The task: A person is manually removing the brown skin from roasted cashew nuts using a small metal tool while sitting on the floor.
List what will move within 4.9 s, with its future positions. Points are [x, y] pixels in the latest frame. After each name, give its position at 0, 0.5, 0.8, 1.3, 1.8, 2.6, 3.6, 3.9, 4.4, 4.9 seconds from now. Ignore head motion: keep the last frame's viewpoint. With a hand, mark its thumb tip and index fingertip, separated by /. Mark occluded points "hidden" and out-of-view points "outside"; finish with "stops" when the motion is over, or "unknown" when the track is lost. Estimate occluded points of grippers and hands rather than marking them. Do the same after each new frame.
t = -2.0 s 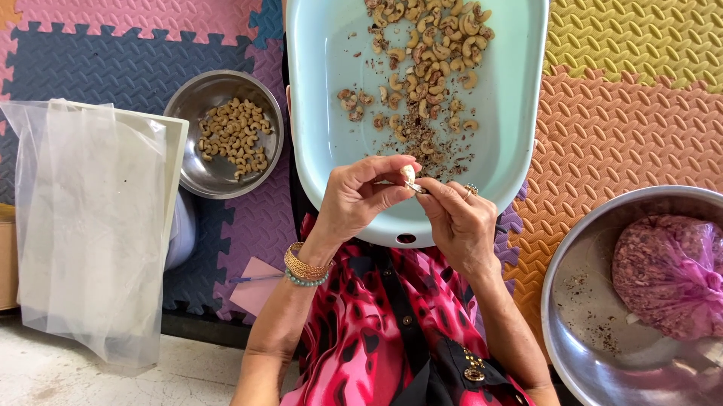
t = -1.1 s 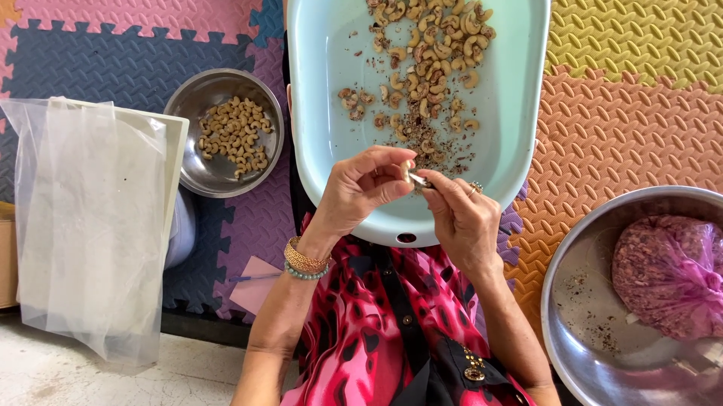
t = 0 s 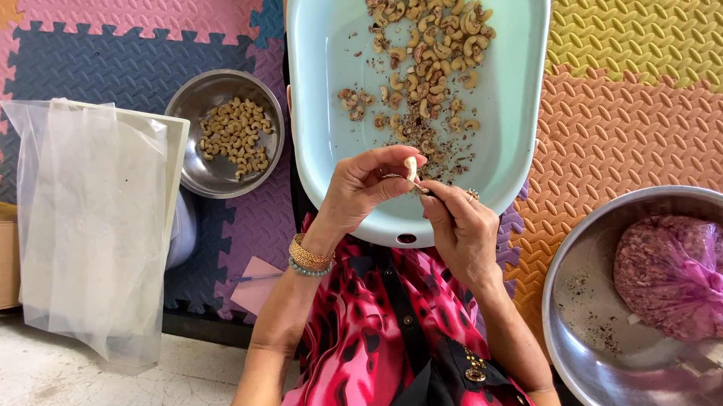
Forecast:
small black-handled peeling knife: [426, 191] [424, 189] [422, 186] [427, 183] [457, 184] [427, 186] [451, 177] [488, 184] [478, 179] [459, 163]
cashew nut: [411, 168] [410, 170] [410, 171] [407, 166] [420, 178] [410, 161] [419, 173] [249, 124] hidden hidden
cashew nut: [395, 121] [395, 121] [395, 121] [395, 121] [395, 121] [395, 121] [395, 121] [395, 121] [408, 137] [421, 154]
left hand: [412, 188]/[413, 151] [412, 191]/[411, 157] [405, 186]/[413, 155] [395, 177]/[411, 154] [415, 191]/[424, 162] [406, 179]/[403, 149] [421, 187]/[420, 166] [249, 133]/[248, 123] [386, 138]/[396, 135] [417, 168]/[422, 165]
right hand: [427, 196]/[420, 185] [429, 193]/[423, 180] [426, 190]/[424, 178] [430, 188]/[424, 174] [423, 174]/[425, 163] [429, 193]/[423, 177] [433, 180]/[423, 178] [484, 158]/[469, 151] [472, 160]/[460, 152] [450, 166]/[440, 149]

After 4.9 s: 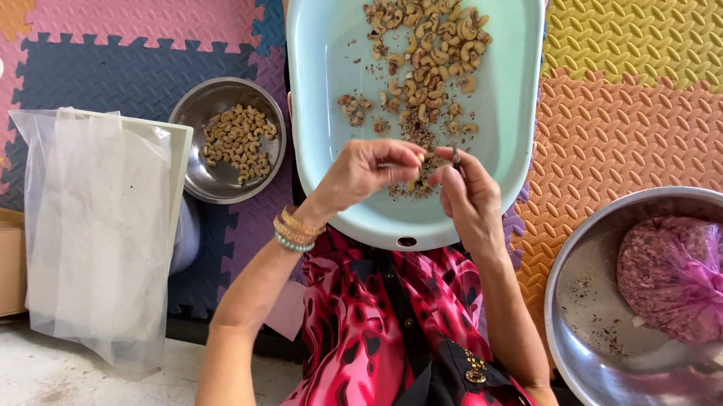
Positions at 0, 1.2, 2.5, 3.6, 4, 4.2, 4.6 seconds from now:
small black-handled peeling knife: [458, 167] [429, 186] [425, 194] [435, 183] [429, 192] [428, 191] [426, 186]
cashew nut: [419, 158] [413, 178] stops
left hand: [416, 172]/[420, 169] [407, 190]/[405, 163] [413, 194]/[412, 162] [415, 182]/[410, 147] [414, 188]/[412, 155] stops
right hand: [448, 170]/[438, 153] [438, 192]/[428, 184] [433, 199]/[428, 188] [440, 187]/[437, 177] [433, 195]/[428, 185] [432, 194]/[429, 185] [428, 187]/[427, 176]

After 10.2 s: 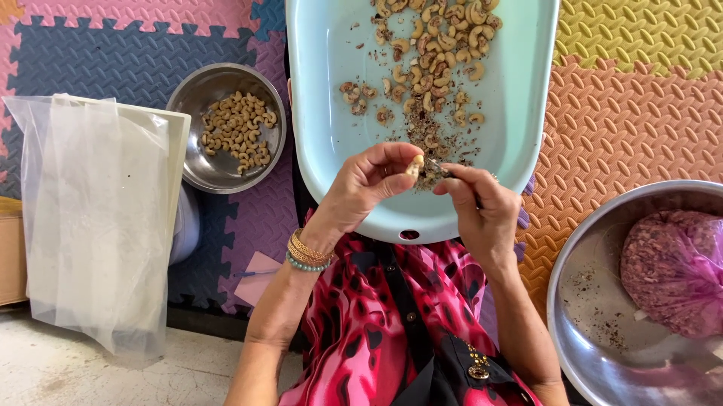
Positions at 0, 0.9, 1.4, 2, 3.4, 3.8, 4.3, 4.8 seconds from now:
small black-handled peeling knife: [445, 173] [439, 185] [440, 182] [438, 184] [444, 185] [437, 188] [448, 179] [433, 180]
right hand: [448, 176]/[441, 169] [442, 187]/[439, 177] [451, 188]/[443, 179] [447, 189]/[439, 182] [450, 190]/[447, 180] [442, 191]/[441, 181] [451, 183]/[450, 171] [439, 183]/[440, 175]

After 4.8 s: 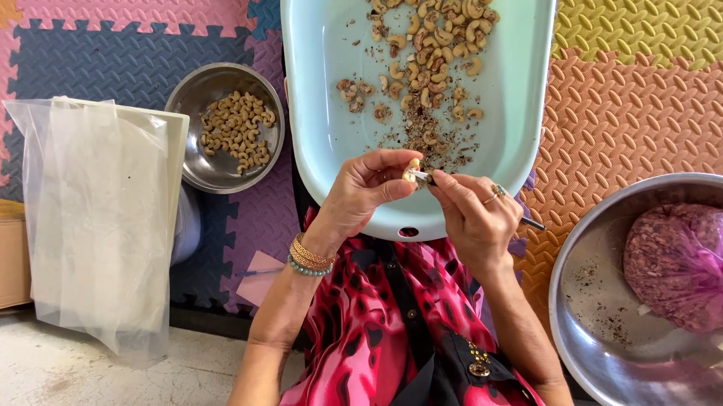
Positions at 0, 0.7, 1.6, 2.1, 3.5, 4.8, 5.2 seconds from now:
left hand: [414, 188]/[415, 154] [408, 191]/[408, 157] [411, 182]/[409, 154] [410, 183]/[413, 154] [410, 183]/[403, 153] [410, 172]/[409, 157] [418, 190]/[413, 152]

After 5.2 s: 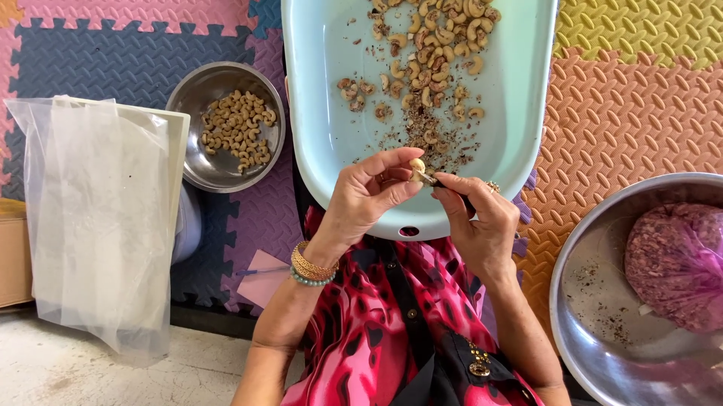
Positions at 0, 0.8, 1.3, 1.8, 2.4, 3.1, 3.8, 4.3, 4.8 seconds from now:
left hand: [419, 188]/[414, 151] [412, 190]/[411, 154] [413, 193]/[413, 157] [409, 189]/[413, 161] [411, 184]/[413, 154] [409, 188]/[413, 161] [412, 182]/[411, 154] [415, 189]/[416, 164] [416, 188]/[413, 165]

